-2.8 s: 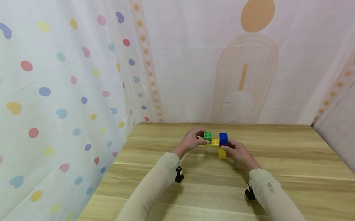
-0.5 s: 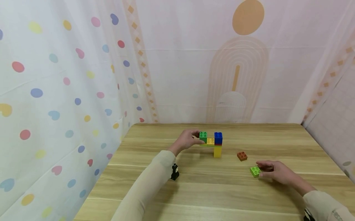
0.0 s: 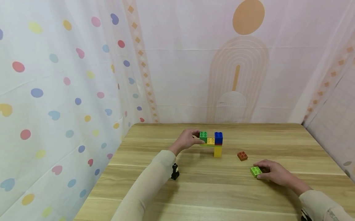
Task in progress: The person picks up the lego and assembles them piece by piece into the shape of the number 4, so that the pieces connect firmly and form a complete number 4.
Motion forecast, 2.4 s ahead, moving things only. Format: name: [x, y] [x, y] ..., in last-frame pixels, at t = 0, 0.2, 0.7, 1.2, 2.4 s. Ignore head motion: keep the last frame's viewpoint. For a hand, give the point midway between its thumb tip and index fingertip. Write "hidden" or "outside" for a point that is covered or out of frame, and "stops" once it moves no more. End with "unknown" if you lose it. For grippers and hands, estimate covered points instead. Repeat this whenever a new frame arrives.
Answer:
lime green square lego brick: [256, 172] [256, 172] [250, 162] [242, 150] [226, 132]
right hand: [244, 170] [244, 170] [239, 160] [232, 149] [215, 131]

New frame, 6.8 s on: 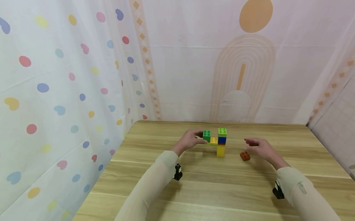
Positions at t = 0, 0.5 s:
right hand: [235, 142] [238, 151]

